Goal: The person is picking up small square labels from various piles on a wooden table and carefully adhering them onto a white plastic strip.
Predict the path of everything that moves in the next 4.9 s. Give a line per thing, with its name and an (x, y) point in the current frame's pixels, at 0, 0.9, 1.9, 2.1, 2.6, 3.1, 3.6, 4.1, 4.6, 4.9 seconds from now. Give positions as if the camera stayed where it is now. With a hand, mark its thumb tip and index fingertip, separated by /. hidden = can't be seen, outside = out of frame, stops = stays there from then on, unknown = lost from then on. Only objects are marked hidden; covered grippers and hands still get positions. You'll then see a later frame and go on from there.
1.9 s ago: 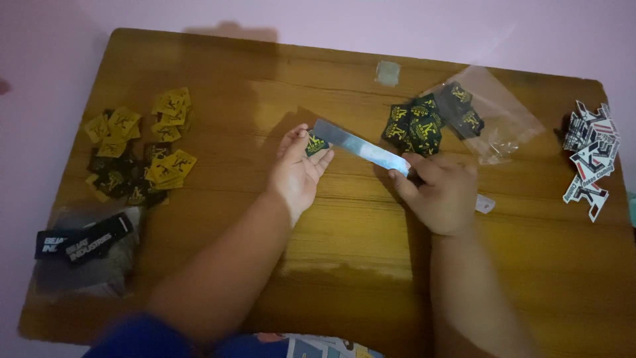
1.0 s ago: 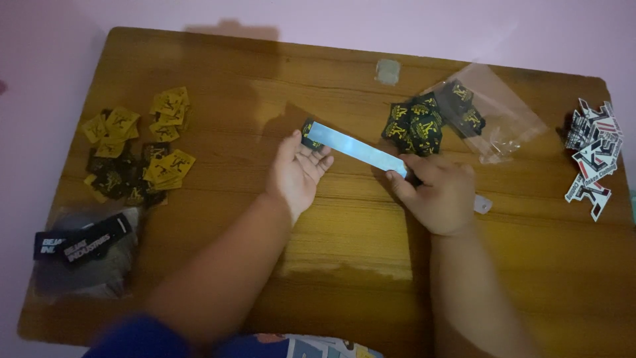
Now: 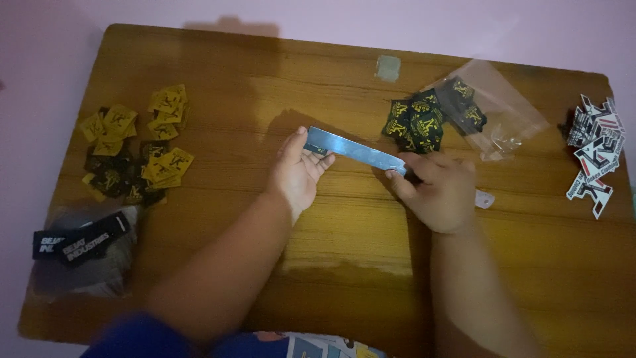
black square label with yellow logo: (317, 142) (318, 138) (320, 147) (321, 146) (319, 144) (323, 139) (321, 145) (319, 147) (326, 141) (330, 147)
left hand: (304, 125)/(306, 142) (298, 131)/(303, 138) (310, 133)/(313, 130) (311, 132)/(311, 132) (309, 137)/(305, 132) (309, 135)/(310, 128) (312, 135)/(311, 126) (308, 139)/(309, 128) (317, 137)/(308, 132) (324, 145)/(308, 123)

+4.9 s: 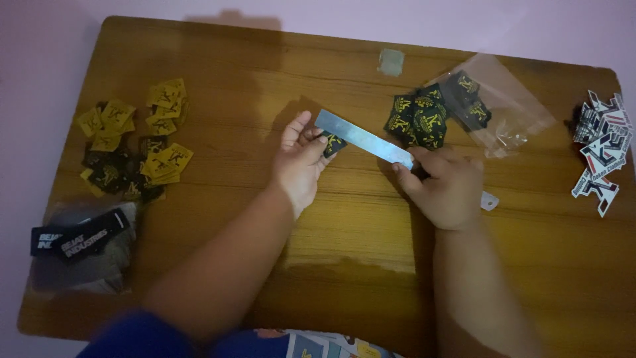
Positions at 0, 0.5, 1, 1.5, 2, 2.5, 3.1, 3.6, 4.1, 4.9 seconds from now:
steel ruler: (408, 160) (403, 162) (403, 163) (403, 163) (410, 159) (395, 182) stops
black square label with yellow logo: (331, 143) (314, 140) (317, 140) (322, 139) (331, 148) (364, 186) (368, 189) stops
left hand: (325, 140)/(309, 118) (301, 128)/(292, 129) (306, 133)/(295, 130) (310, 131)/(300, 127) (330, 140)/(316, 134) (363, 178)/(366, 167) (367, 180)/(370, 169) (367, 180)/(370, 175) (362, 185)/(367, 187) (371, 183)/(376, 177)
right hand: (395, 166)/(410, 146) (388, 170)/(401, 151) (389, 171)/(400, 151) (392, 169)/(403, 150) (397, 163)/(409, 146) (369, 195)/(371, 174) (376, 184)/(381, 181) (371, 188)/(370, 184) stops

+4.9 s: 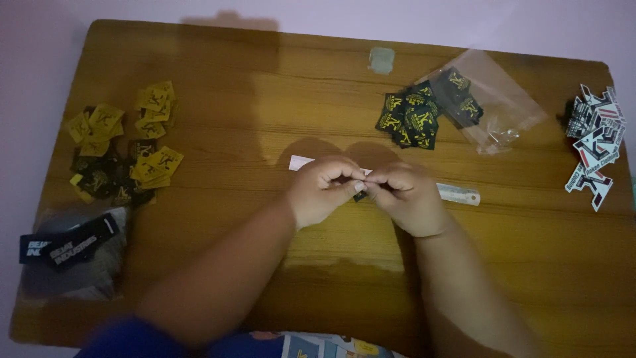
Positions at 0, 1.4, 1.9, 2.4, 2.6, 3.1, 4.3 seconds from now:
black square label with yellow logo: (360, 192) (360, 185) (360, 192) (360, 184) (366, 181) (357, 185) hidden
left hand: (361, 182)/(365, 176) (354, 176)/(357, 172) (362, 185)/(362, 176) (354, 172)/(356, 171) (356, 183)/(359, 181) (353, 173)/(355, 173) (336, 182)/(340, 180)
right hand: (362, 185)/(363, 183) (360, 187)/(366, 180) (363, 186)/(365, 182) (369, 185)/(371, 180) (376, 180)/(377, 177) (362, 190)/(365, 183) (248, 86)/(239, 70)

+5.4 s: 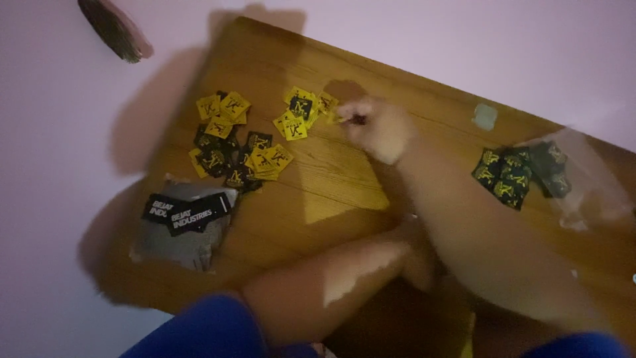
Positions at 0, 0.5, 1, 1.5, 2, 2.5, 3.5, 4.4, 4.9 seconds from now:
steel ruler: (452, 219) (452, 219) (487, 243) (478, 266) (501, 228) (493, 232) (490, 235) (501, 237) (499, 235)
black square label with yellow logo: (343, 117) (487, 227) (452, 213) (432, 199) (419, 179) (433, 202) (433, 204) (437, 193) (433, 200)
left hand: (439, 242)/(431, 253) (463, 231)/(455, 230) (453, 222)/(453, 212) (434, 208)/(435, 194) (420, 179)/(425, 168) (432, 190)/(451, 186) (427, 194)/(450, 187) (433, 189)/(434, 181) (429, 184)/(430, 181)
right hand: (345, 131)/(340, 115) (503, 224)/(500, 227) (480, 246)/(479, 224) (486, 270)/(487, 244) (517, 242)/(519, 222) (493, 236)/(507, 221) (488, 236)/(509, 221) (496, 234)/(517, 228) (491, 234)/(514, 226)

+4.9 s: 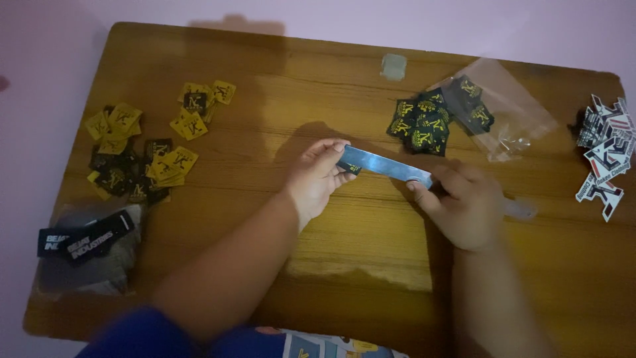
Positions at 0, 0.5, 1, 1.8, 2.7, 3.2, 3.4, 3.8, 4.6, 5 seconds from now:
left hand: (340, 147)/(344, 144) (346, 153)/(343, 146) (338, 145)/(331, 140) (337, 147)/(347, 142) (340, 147)/(338, 148) (335, 144)/(327, 137) (340, 150)/(335, 137) (339, 154)/(341, 144) (339, 156)/(337, 143) (341, 149)/(342, 147)

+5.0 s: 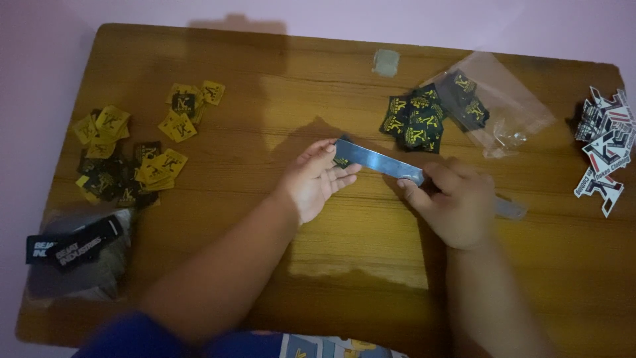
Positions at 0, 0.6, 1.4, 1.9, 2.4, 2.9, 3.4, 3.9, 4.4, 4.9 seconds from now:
black square label with yellow logo: (342, 152) (342, 160) (339, 157) (344, 162) (361, 191) (368, 194) (376, 197) stops
left hand: (333, 149)/(335, 146) (330, 151)/(338, 142) (329, 150)/(327, 142) (335, 149)/(337, 145) (357, 182)/(362, 176) (372, 202)/(375, 195) (367, 186)/(369, 191) (375, 202)/(378, 199) (372, 197)/(373, 197) (368, 192)/(369, 191)
right hand: (398, 180)/(420, 167) (397, 183)/(420, 169) (398, 183)/(422, 170) (399, 182)/(421, 167) (379, 197)/(388, 168) (373, 199)/(377, 198) (368, 207)/(377, 190) (373, 202)/(378, 199) (369, 203)/(371, 204) (373, 203)/(379, 196)

